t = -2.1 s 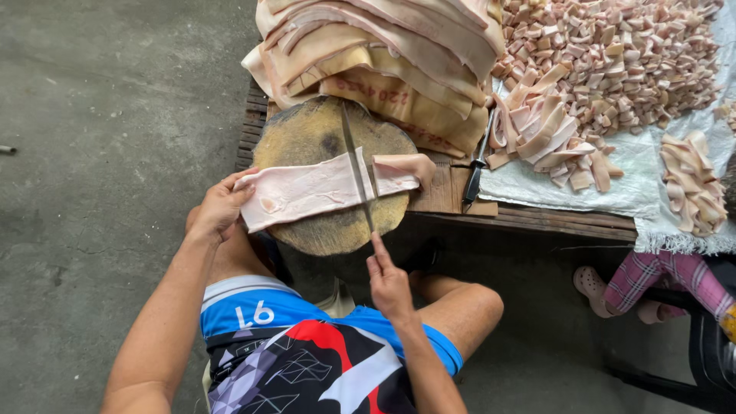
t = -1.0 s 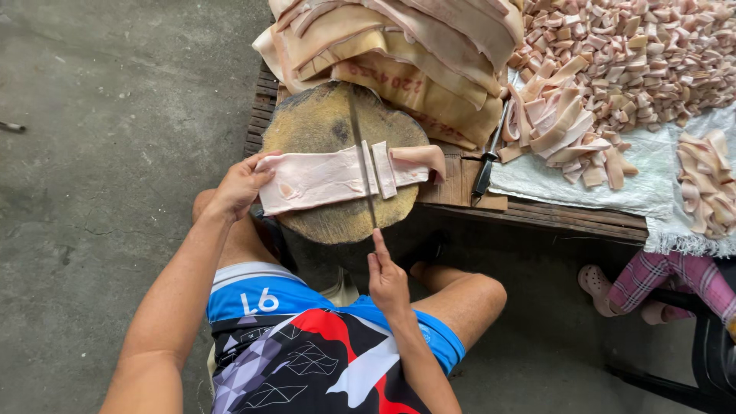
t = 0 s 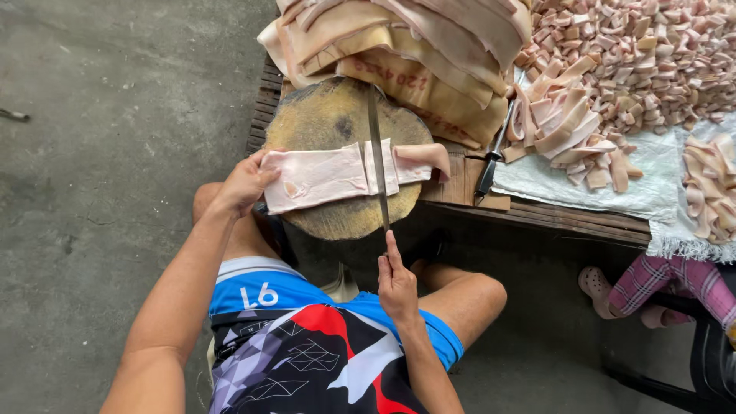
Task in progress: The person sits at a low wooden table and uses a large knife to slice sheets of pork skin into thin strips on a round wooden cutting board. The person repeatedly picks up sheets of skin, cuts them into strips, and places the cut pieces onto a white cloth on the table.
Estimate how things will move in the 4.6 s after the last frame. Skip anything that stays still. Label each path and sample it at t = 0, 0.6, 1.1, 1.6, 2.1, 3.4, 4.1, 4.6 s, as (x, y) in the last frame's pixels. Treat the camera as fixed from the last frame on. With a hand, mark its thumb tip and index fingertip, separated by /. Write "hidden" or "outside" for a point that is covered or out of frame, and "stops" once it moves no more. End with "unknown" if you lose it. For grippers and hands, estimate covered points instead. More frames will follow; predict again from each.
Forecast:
large machete-style knife: (378, 170) (468, 129) (369, 174) (355, 168) (354, 176) (350, 174) (328, 173) (488, 124)
left hand: (279, 172)/(285, 156) (282, 173)/(287, 155) (289, 175)/(291, 157) (295, 175)/(300, 170) (292, 175)/(297, 171) (300, 172)/(302, 167) (297, 173)/(297, 170) (265, 170)/(268, 171)
right hand: (380, 263)/(390, 235) (408, 280)/(433, 254) (376, 253)/(385, 226) (368, 257)/(376, 228) (366, 262)/(373, 237) (363, 258)/(369, 230) (346, 259)/(349, 232) (414, 306)/(404, 288)

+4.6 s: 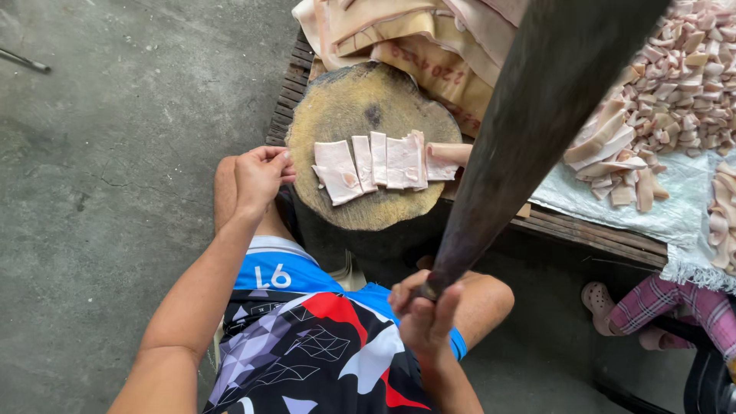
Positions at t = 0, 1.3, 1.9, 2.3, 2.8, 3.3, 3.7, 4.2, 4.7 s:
large machete-style knife: (529, 132) (472, 210) (533, 212) (537, 219) (445, 194) (464, 186) (404, 162) (434, 137) (384, 160)
long pale pork skin strip: (351, 167) (372, 180) (518, 110) hidden hidden hidden hidden hidden hidden
short pork skin piece: (446, 159) (446, 159) (446, 159) (457, 161) (354, 187) (402, 184) (348, 173) stops
left hand: (286, 152)/(288, 153) (341, 198)/(394, 176) (520, 132)/(514, 100) (447, 158)/(464, 138) (329, 163)/(333, 169) (409, 151)/(413, 149) (319, 155)/(322, 153) (316, 163)/(319, 160) (311, 161)/(313, 159)
right hand: (427, 310)/(420, 290) (439, 279)/(459, 258) (465, 272)/(484, 252) (476, 269)/(497, 248) (420, 276)/(435, 251) (426, 271)/(446, 246) (398, 259)/(418, 232) (418, 261)/(440, 230) (383, 249)/(395, 221)

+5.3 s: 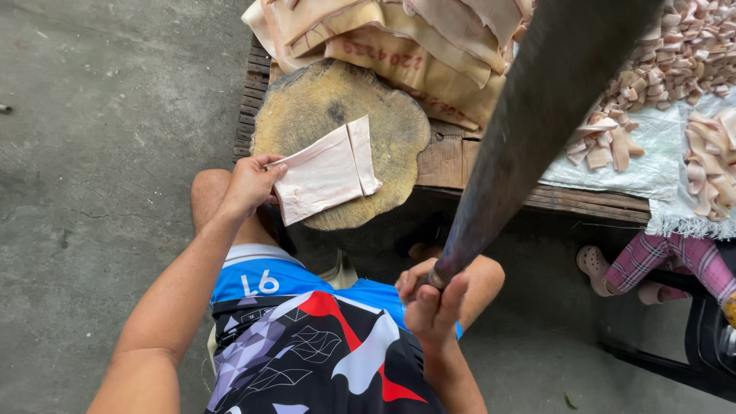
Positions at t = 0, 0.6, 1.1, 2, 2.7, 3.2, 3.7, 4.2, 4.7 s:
large machete-style knife: (523, 127) (375, 158) (437, 136) (356, 155) (350, 167) (345, 159) (544, 139) (343, 162) (438, 125)
short pork skin piece: (325, 173) (325, 175) (331, 175) (331, 176) (332, 178) (329, 177) (326, 175) (317, 177) (342, 171)
left hand: (285, 166)/(288, 162) (290, 167)/(293, 163) (293, 166)/(293, 164) (306, 165)/(304, 161) (300, 168)/(300, 167) (301, 165)/(301, 166) (302, 163)/(301, 163) (296, 162)/(296, 162) (269, 176)/(271, 173)
right hand: (426, 290)/(458, 276) (379, 251)/(390, 220) (419, 283)/(445, 257) (365, 251)/(374, 222) (361, 256)/(369, 229) (362, 256)/(368, 228) (427, 310)/(433, 288) (360, 246)/(367, 217) (405, 302)/(430, 274)

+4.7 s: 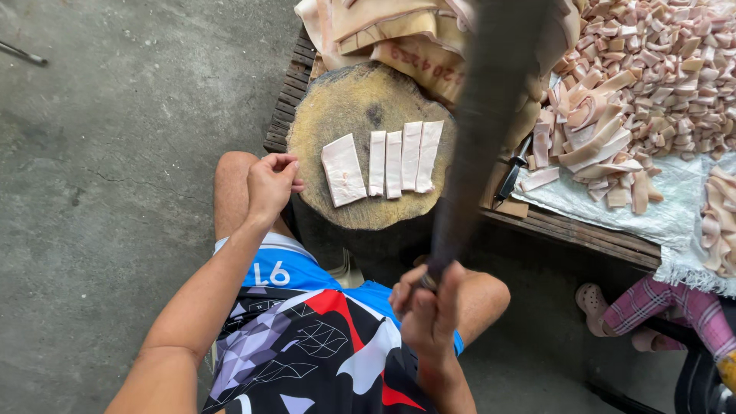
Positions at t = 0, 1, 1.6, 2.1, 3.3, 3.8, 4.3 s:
large machete-style knife: (483, 132) (482, 198) (510, 210) (562, 225) (556, 132) (544, 162) (563, 166)
short pork skin piece: (368, 166) (413, 159) (418, 153) hidden hidden hidden hidden
left hand: (296, 161)/(297, 159) (403, 190)/(447, 174) (418, 165)/(428, 154) (579, 136)/(569, 121) outside outside outside
right hand: (424, 306)/(455, 281) (452, 265)/(469, 245) (467, 266)/(483, 247) (500, 278)/(516, 258) (509, 216)/(530, 186) (495, 246)/(518, 218) (507, 233)/(530, 207)

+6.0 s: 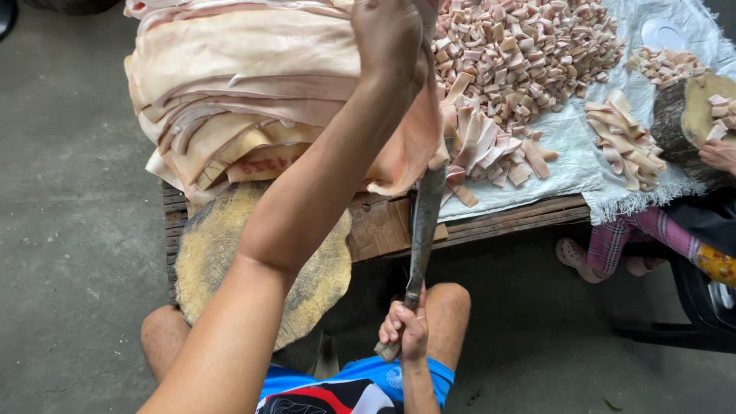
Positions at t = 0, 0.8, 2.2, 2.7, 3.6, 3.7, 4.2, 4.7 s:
large machete-style knife: (422, 241) (312, 250) (435, 242) (314, 228) (279, 244) (293, 243) (270, 248) (267, 254)
wide pork skin sheet: (412, 127) (244, 253) (360, 152) (261, 252) (251, 257) (254, 260) (256, 262) (261, 255)
left hand: outside/(394, 3) (178, 323)/(181, 315) (275, 101)/(295, 87) (193, 307)/(198, 294) (166, 288)/(174, 274) (164, 289)/(172, 275) (176, 291)/(183, 275) (176, 286)/(184, 272)
right hand: (400, 306)/(420, 272) (318, 329)/(340, 285) (421, 324)/(437, 291) (343, 322)/(351, 287) (314, 326)/(314, 297) (323, 328)/(325, 298) (305, 329)/(305, 297) (312, 336)/(309, 318)

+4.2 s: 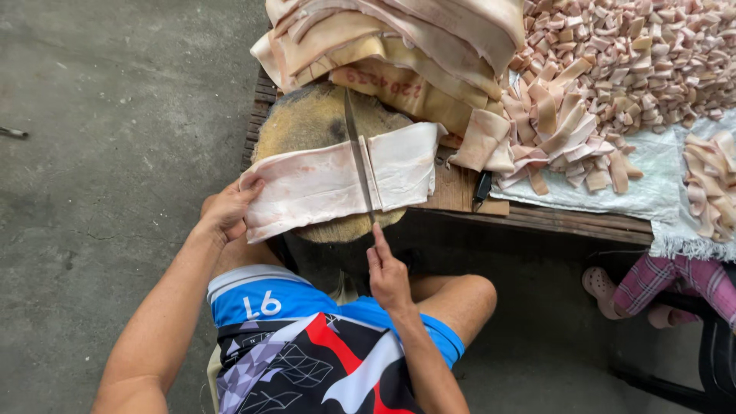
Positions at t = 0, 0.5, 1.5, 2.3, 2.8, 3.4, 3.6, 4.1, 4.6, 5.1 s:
large machete-style knife: (361, 167) (365, 168) (482, 127) (417, 131) (363, 174) (569, 161) (508, 152) (402, 135) (351, 168) (521, 144)
wide pork skin sheet: (336, 179) (339, 176) (336, 173) (325, 180) (319, 192) (331, 184) stops
left hand: (262, 180)/(269, 169) (260, 177)/(268, 168) (272, 179)/(279, 169) (291, 176)/(298, 167) (289, 176)/(296, 166) (294, 173)/(302, 170) (296, 173)/(304, 169) (301, 171)/(306, 169) (301, 170)/(304, 169) (308, 175)/(307, 174)
right hand: (370, 251)/(379, 222) (381, 256)/(388, 237) (424, 278)/(441, 244) (414, 252)/(431, 220) (372, 246)/(378, 221) (444, 292)/(446, 268) (371, 258)/(381, 233) (402, 255)/(418, 224) (365, 248)/(371, 223) (416, 281)/(434, 249)

